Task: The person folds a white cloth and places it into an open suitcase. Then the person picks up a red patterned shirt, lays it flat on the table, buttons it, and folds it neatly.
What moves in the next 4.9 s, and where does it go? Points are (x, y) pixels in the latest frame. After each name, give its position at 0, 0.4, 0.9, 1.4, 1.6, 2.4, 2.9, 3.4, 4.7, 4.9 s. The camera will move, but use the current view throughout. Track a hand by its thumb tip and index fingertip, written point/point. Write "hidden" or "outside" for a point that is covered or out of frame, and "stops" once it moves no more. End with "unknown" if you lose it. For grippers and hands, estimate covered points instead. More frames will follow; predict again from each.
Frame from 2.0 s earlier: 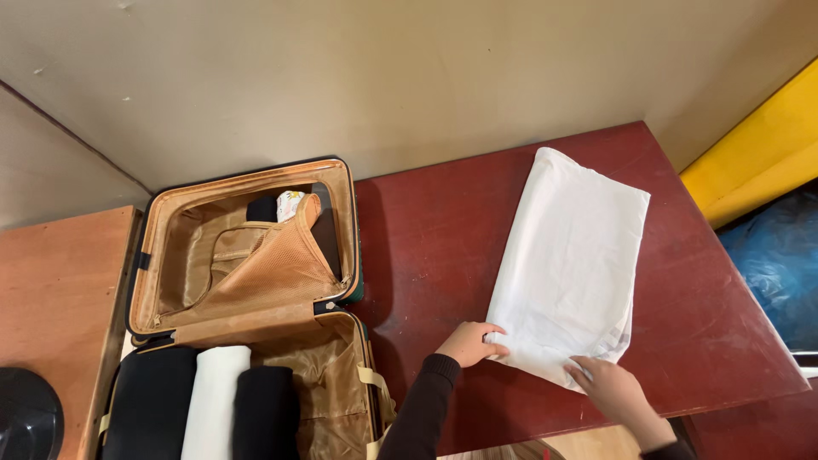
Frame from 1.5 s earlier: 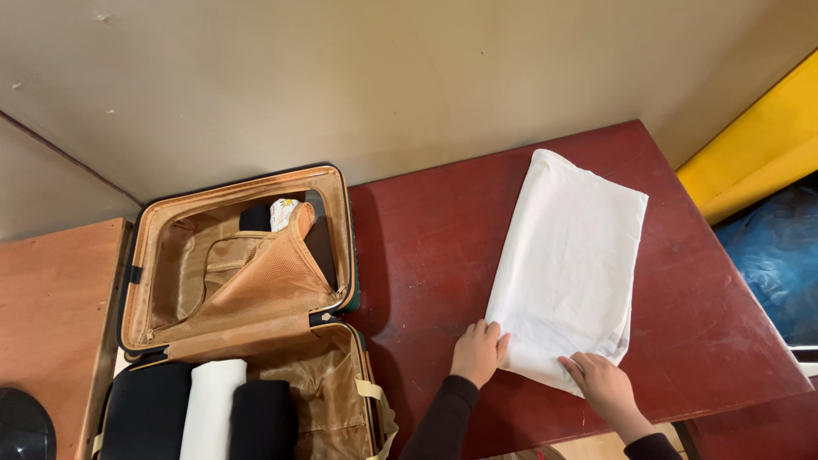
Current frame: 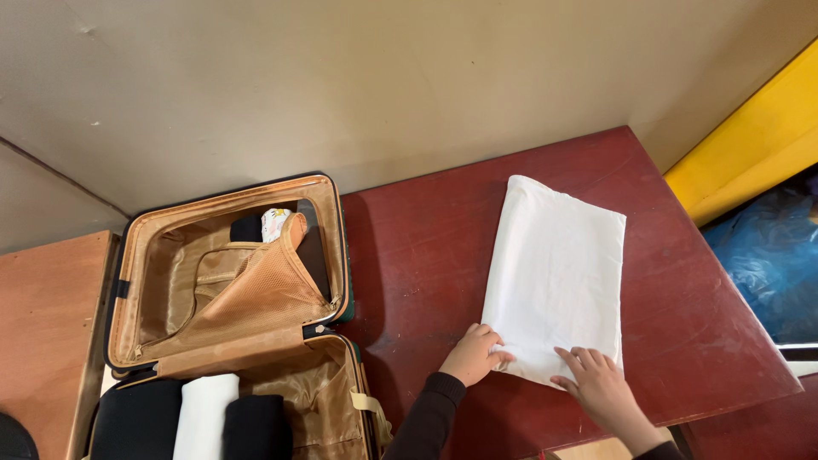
white cloth: (557, 281) (556, 282) (559, 280) (552, 292) (551, 303) (551, 305) (541, 316) (526, 331) (517, 328) (519, 321)
left hand: (510, 356)/(500, 347) (503, 329)/(488, 336) (502, 364)/(508, 328) (513, 373)/(495, 336) (513, 366)/(492, 351) (508, 384)/(505, 337) (509, 398)/(503, 355) (509, 412)/(498, 376) (518, 395)/(485, 347) (501, 379)/(482, 333)
right hand: (552, 378)/(558, 346) (553, 355)/(568, 355) (555, 350)/(566, 340) (551, 380)/(567, 352) (550, 391)/(563, 371) (540, 393)/(540, 341) (561, 387)/(551, 356) (582, 392)/(558, 355) (565, 372)/(544, 334) (564, 356)/(540, 317)

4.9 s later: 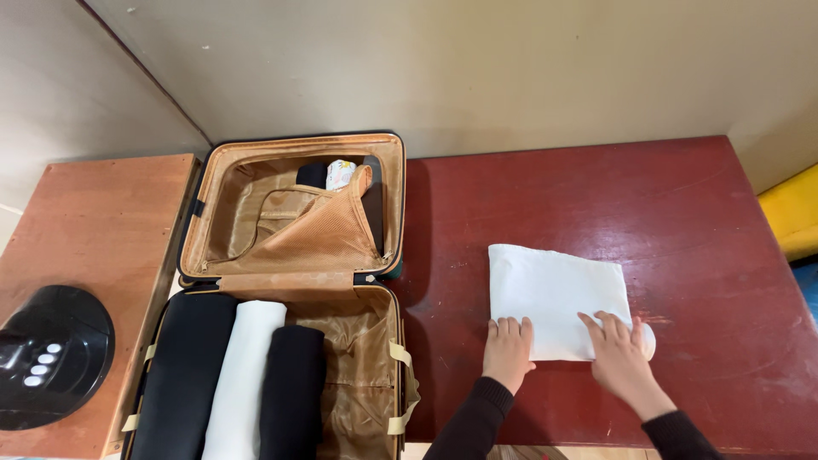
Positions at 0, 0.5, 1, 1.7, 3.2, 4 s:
white cloth: (561, 310) (561, 315) (563, 327) (563, 307) (548, 358) (470, 392)
left hand: (532, 364)/(521, 315) (537, 365)/(518, 329) (543, 373)/(512, 342) (525, 339)/(518, 292) (522, 356)/(485, 339) (460, 374)/(455, 353)
right hand: (603, 354)/(584, 311) (579, 357)/(569, 325) (565, 366)/(558, 332) (554, 323)/(561, 301) (533, 372)/(548, 348) (480, 421)/(486, 362)

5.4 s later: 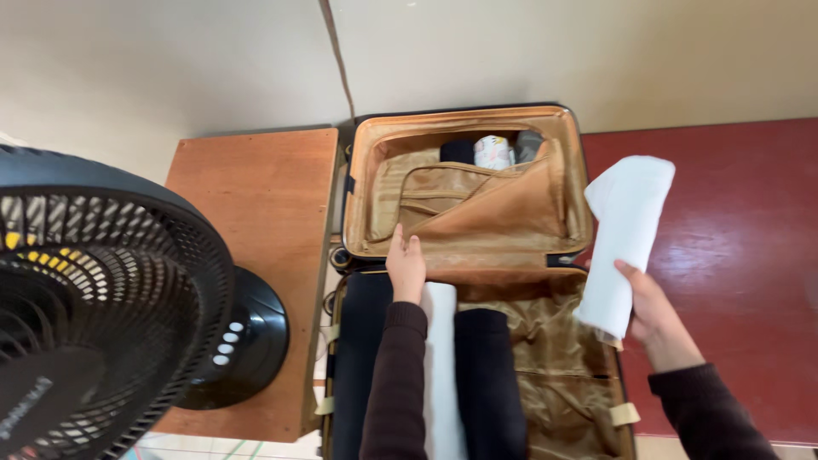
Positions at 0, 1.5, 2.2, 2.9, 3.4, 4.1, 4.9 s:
white cloth: (625, 245) (612, 255) (590, 222) (593, 229) (607, 275) (587, 220) (568, 218)
tan suitcase divider flap: (488, 211) (480, 239) (488, 237) (479, 253) (456, 267) (463, 280) (466, 279)
small black rolled garment: (456, 153) (456, 153) (456, 153) (456, 153) (456, 153) (456, 153) (462, 184)
left hand: (414, 237)/(400, 225) (410, 272)/(400, 278) (421, 263)/(417, 253) (413, 274)/(408, 253) (370, 258)/(364, 247) (416, 316)/(451, 292) (489, 245)/(490, 209)
right hand: (617, 263)/(598, 257) (628, 274)/(600, 275) (606, 244)/(584, 239) (610, 236)/(577, 230) (619, 290)/(613, 295) (578, 250)/(593, 238) (591, 222)/(568, 226)

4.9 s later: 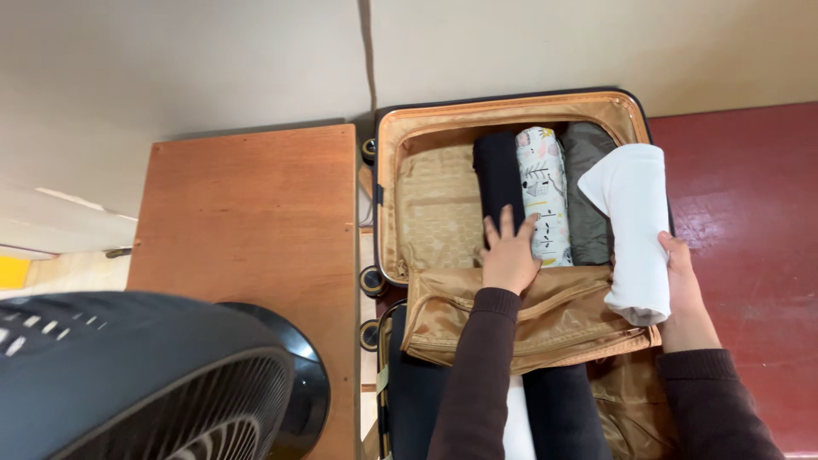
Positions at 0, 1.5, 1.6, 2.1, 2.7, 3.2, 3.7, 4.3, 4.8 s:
white cloth: (636, 233) (500, 201) (511, 205) (502, 200) (519, 187) stops
tan suitcase divider flap: (534, 317) (534, 317) (534, 317) (534, 317) (534, 317) (550, 330) (539, 357) (563, 251) (565, 233)
small black rolled garment: (500, 190) (461, 205) (463, 206) (468, 204) (465, 199) (478, 187) stops
left hand: (535, 261)/(534, 219) (477, 265)/(460, 213) (478, 270)/(461, 214) (484, 262)/(458, 213) (489, 258)/(466, 215) (536, 293)/(506, 273) (474, 443)/(464, 354) (403, 305)/(379, 263) (447, 224)/(428, 205)
right hand: (660, 235)/(624, 235) (526, 240)/(531, 212) (531, 241)/(539, 217) (507, 261)/(503, 229) (525, 266)/(520, 255) (631, 281)/(626, 260) (662, 379)/(639, 337) (685, 270)/(688, 267) (675, 260)/(677, 240)

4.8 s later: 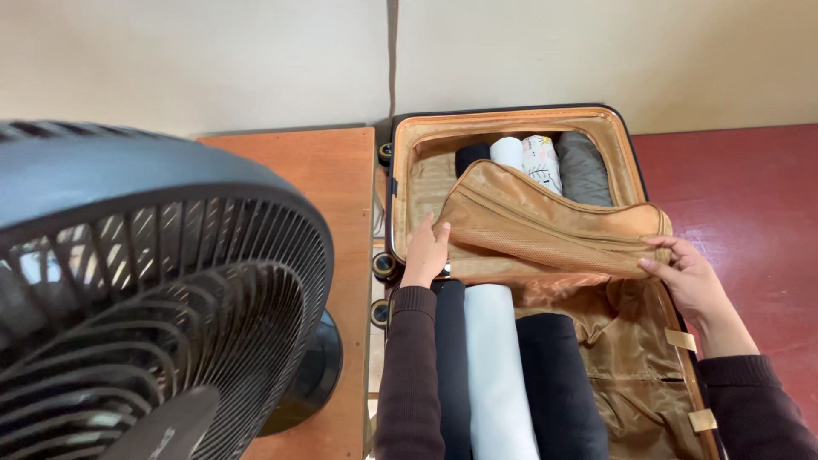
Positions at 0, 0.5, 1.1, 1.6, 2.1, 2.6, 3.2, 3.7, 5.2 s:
tan suitcase divider flap: (547, 230) (545, 244) (538, 278) (525, 246) (523, 259) (521, 237) stops
left hand: (444, 224)/(428, 209) (447, 204)/(434, 222) (425, 312)/(423, 281) (418, 228)/(409, 214) (439, 241)/(421, 257) (464, 242)/(438, 213) (564, 343)/(540, 311) (730, 392)/(706, 348) outside
right hand: (644, 259)/(645, 242) (667, 261)/(667, 247) (661, 289)/(650, 266) (622, 231)/(653, 214) (601, 251)/(604, 245) (626, 242)/(648, 233) (592, 377)/(593, 342) (677, 433)/(669, 388) outside

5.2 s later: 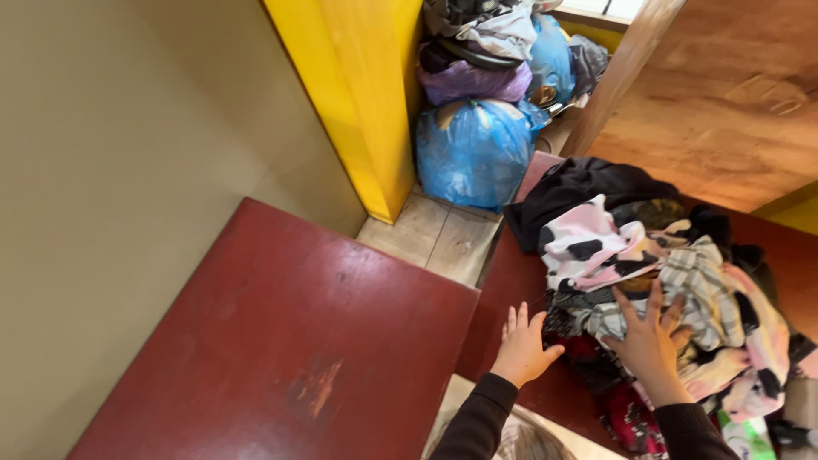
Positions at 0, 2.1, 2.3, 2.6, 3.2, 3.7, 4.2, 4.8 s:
red patterned shirt: (620, 406) (256, 448) (281, 432) (314, 394) (318, 373) (321, 369) (320, 371) (240, 425)
left hand: (560, 350)/(540, 312) (194, 457)/(152, 448) (185, 452)/outside (230, 428)/(179, 455) (305, 420)/(277, 419) (307, 417)/(279, 420) (285, 426)/(258, 420) outside

